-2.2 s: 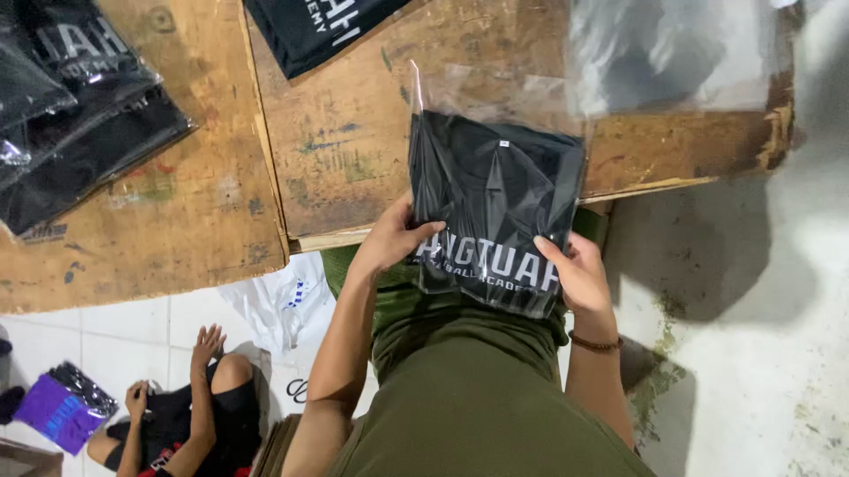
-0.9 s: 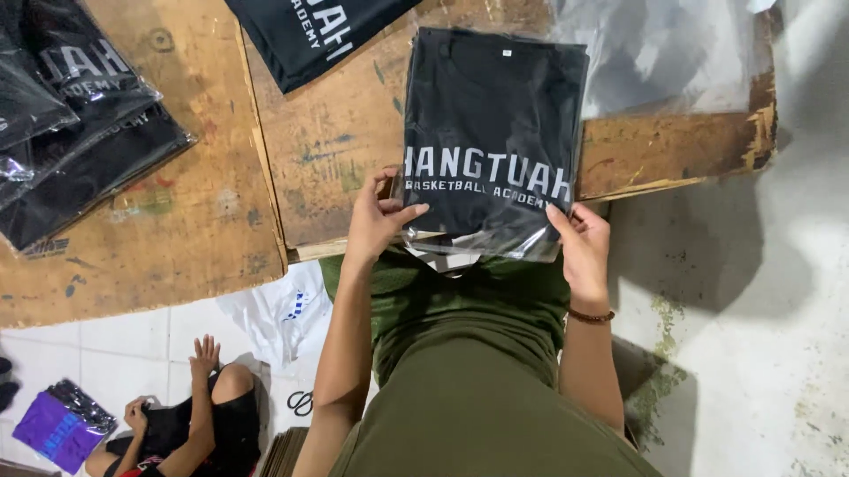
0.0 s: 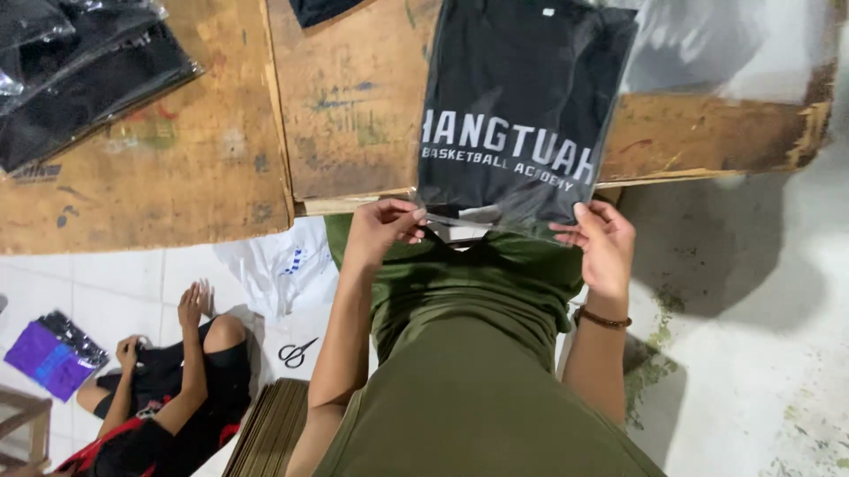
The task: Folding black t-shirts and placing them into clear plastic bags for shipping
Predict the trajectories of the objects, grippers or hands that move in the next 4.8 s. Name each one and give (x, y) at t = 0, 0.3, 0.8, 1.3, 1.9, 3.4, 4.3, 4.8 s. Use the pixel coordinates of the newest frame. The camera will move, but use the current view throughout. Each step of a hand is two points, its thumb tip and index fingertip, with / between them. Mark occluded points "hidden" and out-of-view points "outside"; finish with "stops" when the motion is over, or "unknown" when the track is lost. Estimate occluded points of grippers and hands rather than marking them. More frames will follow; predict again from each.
black printed t-shirt in clear plastic bag: (520, 113) (523, 117) (521, 113) (502, 112) (500, 199) (486, 108) (478, 102) (479, 103)
left hand: (424, 214)/(417, 210) (415, 206)/(415, 214) (421, 168)/(401, 173) (409, 165)/(393, 164) (364, 228)/(373, 224) outside outside outside
right hand: (577, 207)/(580, 207) (579, 207)/(580, 204) (567, 198)/(567, 196) (558, 203)/(560, 200) (665, 286)/(636, 231) outside outside outside

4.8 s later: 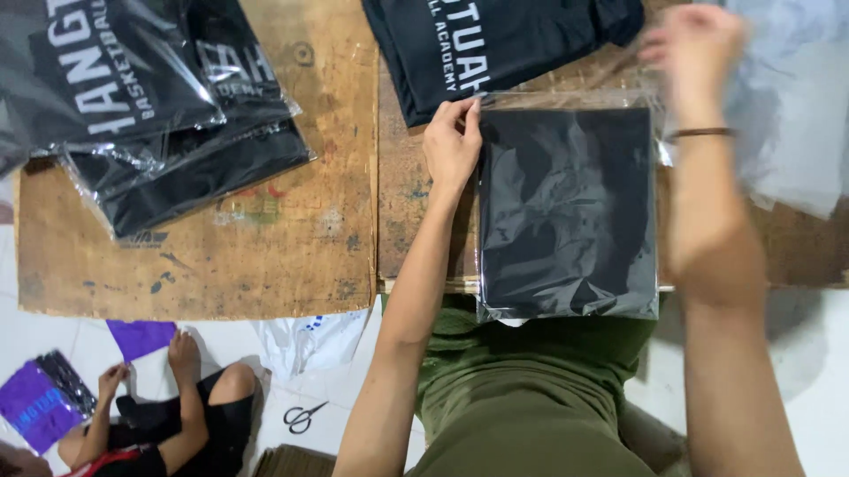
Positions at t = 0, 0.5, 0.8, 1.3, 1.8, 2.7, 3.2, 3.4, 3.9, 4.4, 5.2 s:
left hand: (474, 104)/(478, 104) (467, 112)/(470, 112) (481, 115)/(473, 123) (503, 110)/(486, 100) (521, 116)/(520, 115) (497, 121)/(485, 118) (535, 174)/(545, 144) (493, 130)/(477, 118) (483, 108)/(486, 117) (489, 94)/(493, 123) (494, 123)/(468, 124)
right hand: (670, 12)/(661, 18) outside (694, 128)/(687, 135) (661, 100)/(667, 99) (615, 103)/(596, 109) (609, 119)/(609, 114) (593, 169)/(596, 129) (626, 135)/(636, 115) (655, 101)/(653, 108) (684, 103)/(655, 108) (654, 114)/(672, 114)

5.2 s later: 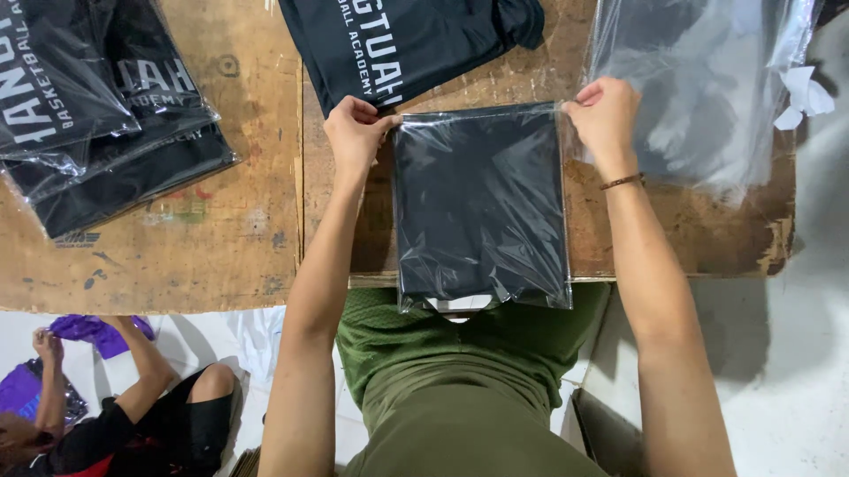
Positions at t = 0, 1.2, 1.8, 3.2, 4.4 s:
black printed t-shirt in clear plastic bag: (482, 205) (458, 184) stops
left hand: (400, 115)/(374, 117) (376, 293)/(388, 258) (453, 154)/(435, 116) (441, 129)/(428, 94) (420, 159)/(374, 139)
right hand: (561, 103)/(576, 103) (549, 273)/(541, 257) (453, 142)/(463, 102) (449, 124)/(456, 88) (471, 156)/(492, 121)

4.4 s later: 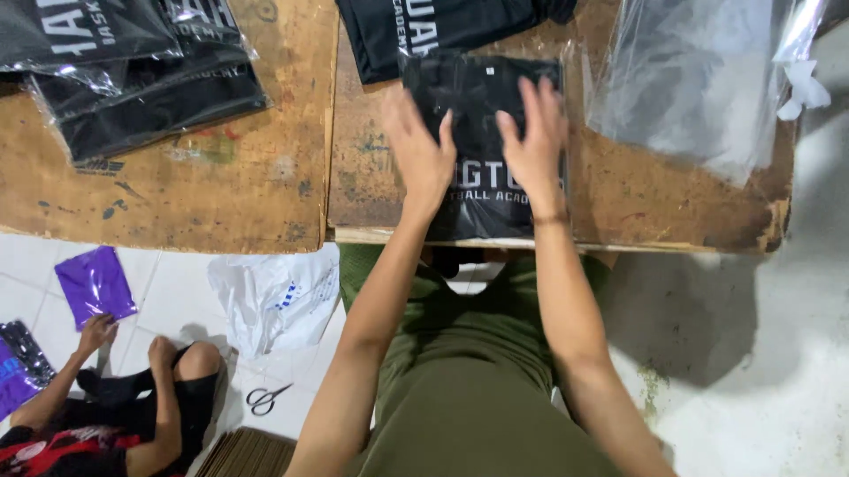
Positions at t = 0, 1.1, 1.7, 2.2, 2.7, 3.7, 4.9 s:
black printed t-shirt in clear plastic bag: (486, 146) hidden (156, 20) stops
clear plastic bag: hidden hidden hidden hidden hidden (676, 106) (522, 144)
right hand: (503, 122)/(525, 89) (596, 157)/(594, 152) (584, 163)/(585, 156) (585, 163)/(587, 158) (586, 160)/(588, 155) (641, 114)/(638, 123) (525, 212)/(545, 186)

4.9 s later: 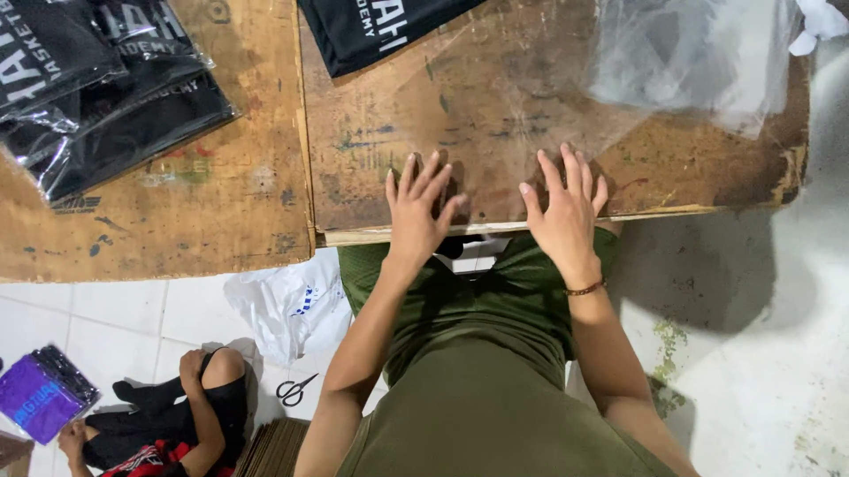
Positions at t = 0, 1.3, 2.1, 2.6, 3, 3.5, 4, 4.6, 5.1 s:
clear plastic bag: (511, 113) (551, 126) (590, 140) (589, 112) (544, 110) (548, 130) (524, 138) (588, 130) (586, 119)
folded black printed t-shirt: (378, 24) (378, 24) (378, 24) (378, 24) (378, 24) (378, 24) (378, 24) (378, 24) outside
left hand: (461, 198)/(449, 167) (484, 173)/(466, 161) (557, 174)/(552, 146) (621, 181)/(605, 73) (580, 140)/(580, 80) (570, 158)/(560, 103) (559, 164)/(548, 109) (445, 183)/(454, 193) (345, 36)/(327, 37)
right hand: (523, 186)/(541, 155) (532, 186)/(534, 187) (579, 211)/(579, 214) (615, 246)/(611, 220) (706, 240)/(668, 207) (587, 174)/(596, 163) (602, 149)/(599, 147) (679, 133)/(672, 138) (686, 173)/(701, 169)

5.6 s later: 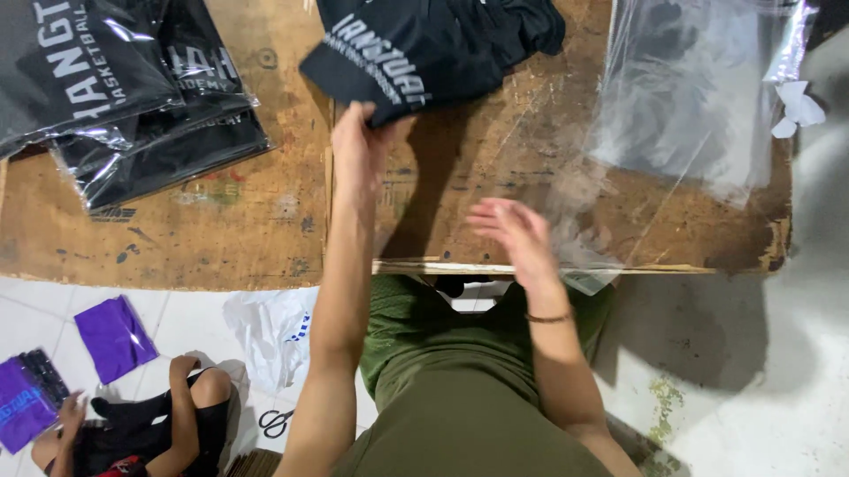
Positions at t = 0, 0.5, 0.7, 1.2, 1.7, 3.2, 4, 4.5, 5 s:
clear plastic bag: (604, 172) (604, 172) (604, 172) (604, 172) (604, 172) (604, 172) (593, 185) (585, 191) (583, 214)
folded black printed t-shirt: (418, 53) (386, 187) (387, 186) (388, 191) (427, 195) (507, 366) (670, 358) (579, 327) (559, 315)
left hand: (365, 104)/(369, 108) (401, 289)/(401, 291) (368, 235)/(359, 243) (378, 132)/(362, 137) (432, 231)/(409, 225) (425, 368)/(390, 343) (526, 237)/(521, 230) (516, 246)/(511, 242) (556, 292)/(549, 291)
right hand: (498, 209)/(484, 202) (461, 162)/(436, 165) (462, 171)/(440, 173) (452, 159)/(436, 162) (443, 229)/(432, 210) (439, 358)/(436, 320) (683, 378)/(722, 371) (578, 334)/(583, 313) (563, 299)/(572, 288)

